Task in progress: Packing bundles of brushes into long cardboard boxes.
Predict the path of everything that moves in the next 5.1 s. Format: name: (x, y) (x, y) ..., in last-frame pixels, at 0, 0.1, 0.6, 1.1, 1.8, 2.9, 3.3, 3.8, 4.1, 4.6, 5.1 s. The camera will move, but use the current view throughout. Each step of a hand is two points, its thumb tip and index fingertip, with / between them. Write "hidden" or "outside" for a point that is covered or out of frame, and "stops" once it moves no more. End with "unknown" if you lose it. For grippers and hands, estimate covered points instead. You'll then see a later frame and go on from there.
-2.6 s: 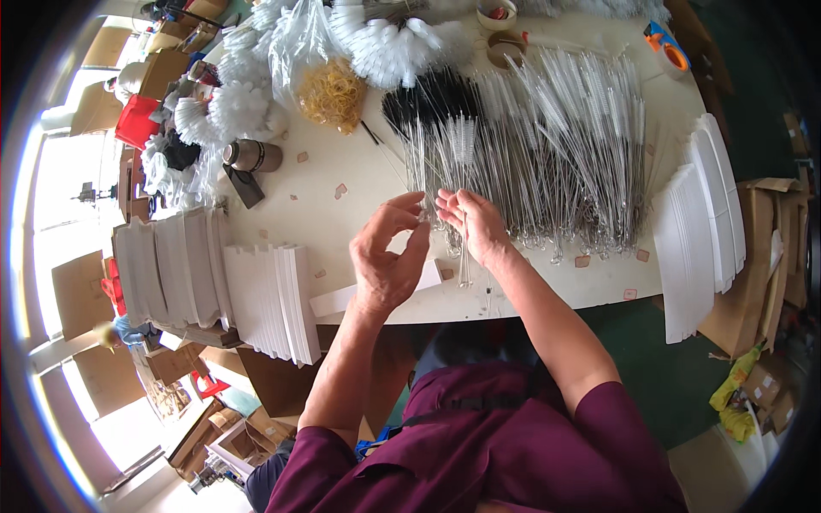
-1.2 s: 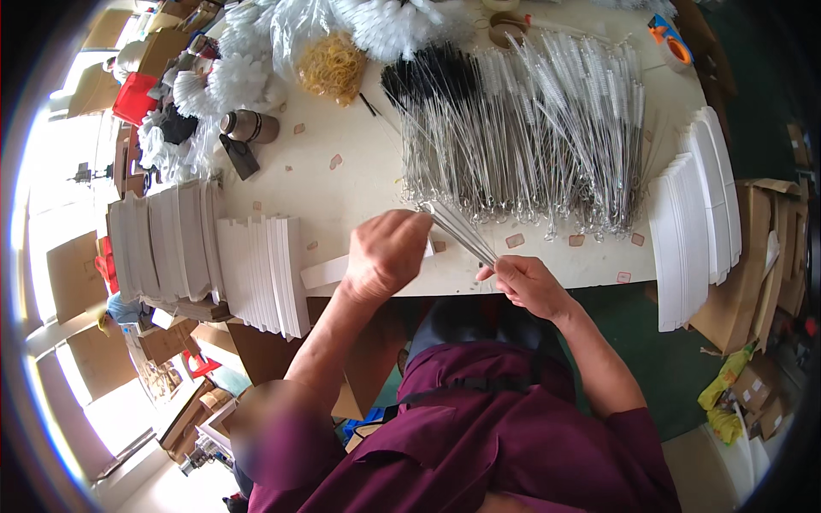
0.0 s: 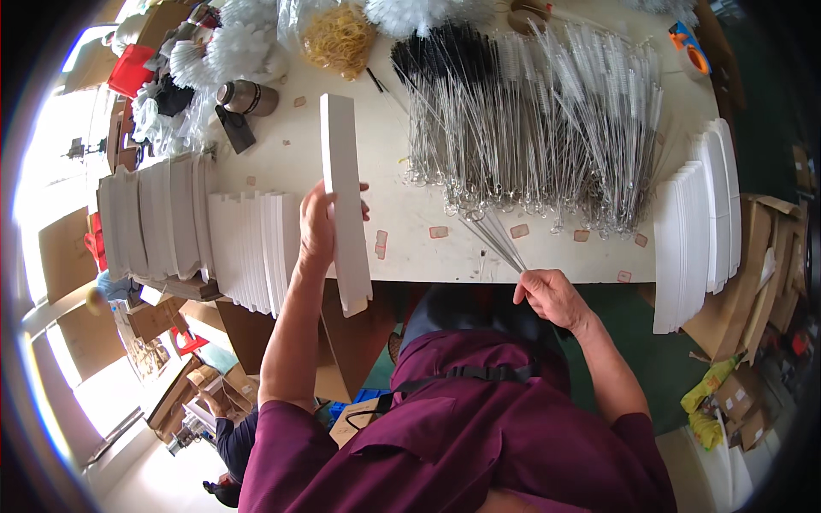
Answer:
bundle of wire brushes: (508, 251) (507, 257) (484, 272) (479, 276) (473, 279) (485, 277) (501, 273) (520, 268) (532, 264) (509, 262) hidden
long white cardboard box: (344, 203) (342, 198) (346, 172) (349, 176) (356, 191) (362, 205) (403, 212) (425, 255) (412, 271) (421, 269) (426, 285)
left hand: (345, 198)/(356, 181) (343, 170)/(357, 161) (332, 142)/(348, 128) (335, 152)/(355, 139) (339, 169)/(357, 158) (350, 181)/(372, 174) (404, 197)/(425, 193) (468, 289)/(472, 253) (457, 286)/(467, 255) (465, 270)/(465, 242) (478, 283)/(473, 248)
right hand: (524, 271)/(522, 304) (523, 275)/(520, 308) (503, 288)/(506, 318) (493, 291)/(499, 327) (486, 292)/(493, 323) (499, 283)/(504, 300) (474, 245)/(472, 253) (480, 277)/(512, 271) (487, 265)/(509, 250) (522, 237)/(523, 245) (509, 247)/(511, 224)

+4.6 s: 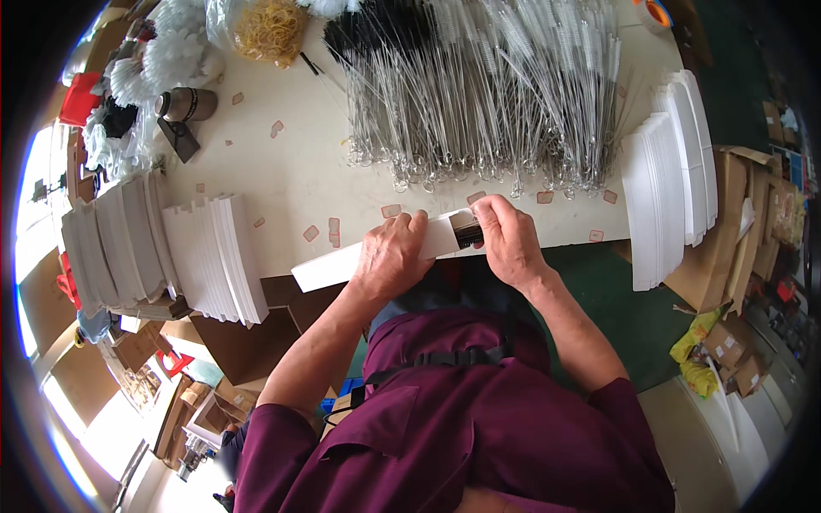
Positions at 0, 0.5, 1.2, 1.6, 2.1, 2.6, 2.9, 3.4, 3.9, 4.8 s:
long white cardboard box: (378, 253) (385, 270) (399, 275) (423, 274) (435, 276) (443, 275) (444, 274) (446, 273) (438, 266) (336, 278)
left hand: (424, 248)/(420, 219) (440, 260)/(429, 224) (457, 275)/(444, 222) (463, 281)/(446, 226) (465, 280)/(454, 234) (461, 279)/(444, 245) (461, 277)/(444, 246) (462, 278)/(445, 246) (455, 273)/(437, 237) (351, 267)/(341, 270)
right hand: (478, 207)/(481, 215) (467, 219)/(467, 194) (479, 250)/(461, 235) (486, 251)/(471, 240) (478, 254)/(472, 239) (465, 261)/(466, 257) (456, 253)/(464, 260) (463, 243)/(469, 255) (449, 263)/(453, 238) (451, 240)/(450, 225)

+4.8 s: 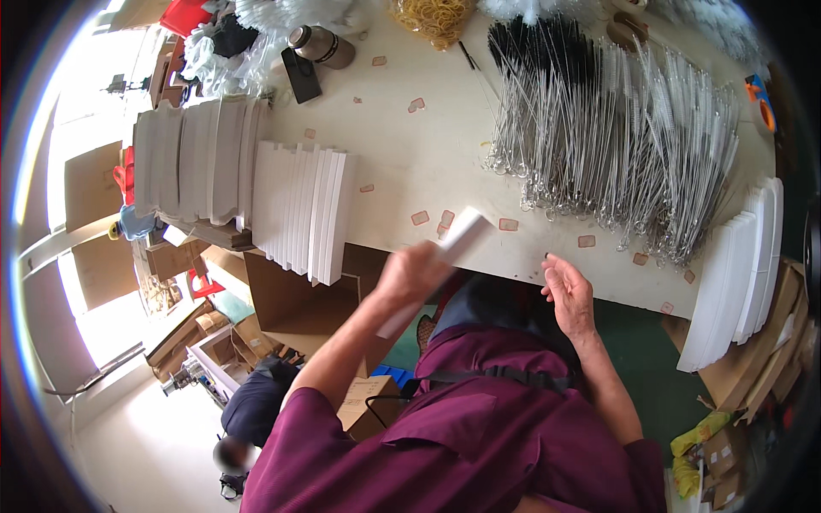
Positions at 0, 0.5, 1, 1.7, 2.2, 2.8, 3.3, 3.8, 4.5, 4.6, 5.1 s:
long white cardboard box: (436, 269) (333, 214) (349, 212) stops
long white cardboard box: (703, 298) (703, 298) (705, 293) (623, 264) (564, 267) (527, 257) (518, 259) (511, 261) (539, 276) (536, 281) (537, 296)
left hand: (444, 262)/(432, 262) (332, 199)/(318, 178) (443, 225)/(447, 197) (607, 303)/(651, 266) (562, 289)/(592, 254) (554, 282)/(575, 244) (540, 282)/(562, 248) (544, 284)/(559, 254) (536, 300)/(545, 264) (535, 304)/(540, 268) (522, 311)/(524, 292)
right hand: (549, 270)/(549, 255) (645, 293)/(655, 288) (684, 327)/(709, 314) (634, 315)/(657, 277) (615, 298)/(617, 290) (588, 283)/(606, 267) (592, 274)/(581, 280) (573, 292)/(600, 255) (552, 300)/(568, 267) (550, 304)/(566, 272) (555, 307)/(567, 297)

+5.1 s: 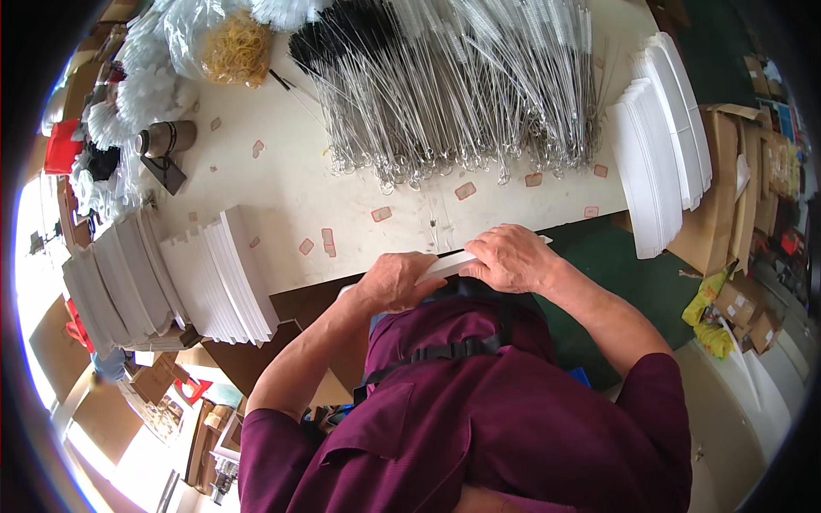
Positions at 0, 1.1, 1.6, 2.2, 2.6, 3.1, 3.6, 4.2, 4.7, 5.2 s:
long white cardboard box: (444, 265) (460, 278) (457, 270) (459, 267) (409, 300) (422, 253) (427, 255) (432, 266) (438, 265) (446, 266)
left hand: (439, 285)/(434, 266) (450, 279)/(438, 282) (419, 285)/(409, 288) (368, 295)/(359, 289) (471, 276)/(465, 290) (452, 261)/(422, 249) (455, 262)/(424, 250) (470, 262)/(449, 222) (462, 263)/(447, 238) (464, 264)/(442, 222)
right hand: (468, 268)/(478, 251) (448, 249)/(470, 257) (493, 219)/(514, 233) (509, 217)/(531, 232) (450, 237)/(476, 246) (478, 236)/(487, 217) (480, 237)/(485, 217) (468, 244)/(471, 246) (465, 247)/(462, 238) (457, 251)/(456, 245)

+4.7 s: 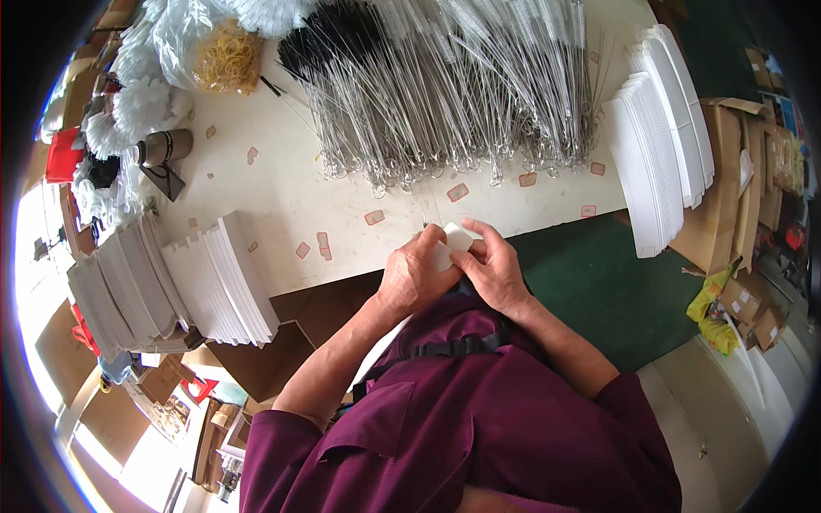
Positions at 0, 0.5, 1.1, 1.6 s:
left hand: (455, 265)/(440, 240) (458, 266)/(435, 224) (455, 277)/(436, 256) (455, 276)/(436, 252)

